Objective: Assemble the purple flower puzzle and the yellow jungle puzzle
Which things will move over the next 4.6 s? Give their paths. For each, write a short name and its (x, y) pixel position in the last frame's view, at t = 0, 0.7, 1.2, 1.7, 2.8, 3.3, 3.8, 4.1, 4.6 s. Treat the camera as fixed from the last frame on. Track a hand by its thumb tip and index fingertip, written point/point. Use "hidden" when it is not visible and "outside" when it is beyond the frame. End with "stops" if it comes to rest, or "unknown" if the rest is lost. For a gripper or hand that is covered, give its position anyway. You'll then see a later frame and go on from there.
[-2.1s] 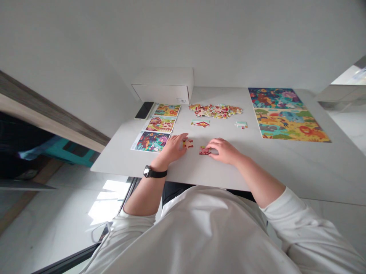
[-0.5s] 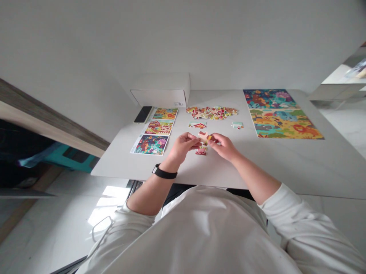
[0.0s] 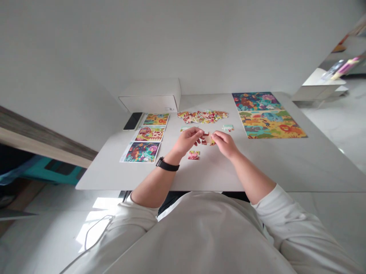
orange and red puzzle piece: (208, 139) (204, 141) (215, 137) (235, 142) (234, 146) stops
left hand: (204, 131)/(202, 136) (201, 136)/(198, 140) (203, 140)/(202, 136) (197, 159)/(199, 154) (201, 143)/(198, 146) (195, 132)/(195, 143) (199, 136)/(202, 133) stops
right hand: (210, 134)/(216, 143) (206, 146)/(205, 138) (219, 141)/(216, 136) (237, 146)/(236, 144) (241, 139)/(239, 141) (234, 123)/(231, 124) (211, 117)/(210, 113) (211, 117)/(208, 111) (208, 113)/(209, 112)

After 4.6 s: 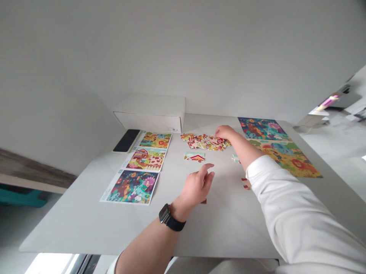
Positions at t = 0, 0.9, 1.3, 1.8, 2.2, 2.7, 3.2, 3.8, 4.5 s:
pale green puzzle piece: hidden hidden (219, 130) (224, 174) (216, 167) (217, 165) (215, 165) (217, 165) (215, 168)
left hand: (212, 173)/(214, 166) (211, 172)/(213, 165) (210, 170)/(212, 165) (220, 173)/(215, 166) (218, 170)/(207, 170) (218, 169)/(210, 171) (217, 168)/(207, 173) (212, 173)/(207, 161) (209, 174)/(210, 159)

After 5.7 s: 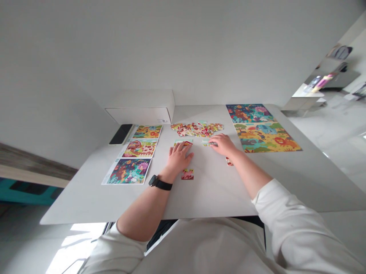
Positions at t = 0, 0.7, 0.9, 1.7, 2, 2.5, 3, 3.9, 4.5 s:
red and white puzzle piece: hidden hidden hidden hidden (207, 129) (204, 134) (200, 144) (194, 146) (194, 146)
left hand: (191, 154)/(192, 146) (188, 152)/(188, 146) (185, 145)/(187, 143) (183, 143)/(187, 143) (175, 140)/(179, 139) (154, 134)/(155, 134) (198, 152)/(194, 149) (194, 147)/(190, 147) (194, 147)/(189, 145)
right hand: (211, 145)/(207, 144) (210, 145)/(206, 142) (215, 140)/(211, 137) (211, 128)/(205, 125) (207, 132)/(201, 127) (206, 134)/(206, 132) (200, 146)/(203, 144) (197, 149)/(199, 150) (197, 150)/(200, 150)

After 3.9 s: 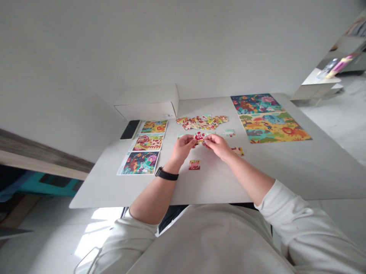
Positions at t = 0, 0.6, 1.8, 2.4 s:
red and white puzzle piece: (199, 138) (199, 138) (180, 143) (182, 144)
left hand: (199, 138)/(196, 139) (199, 138)/(194, 137) (178, 141)/(177, 141) (179, 141)/(176, 138)
right hand: (202, 140)/(204, 142) (202, 141)/(205, 142) (189, 148)/(183, 143) (186, 149)/(181, 145)

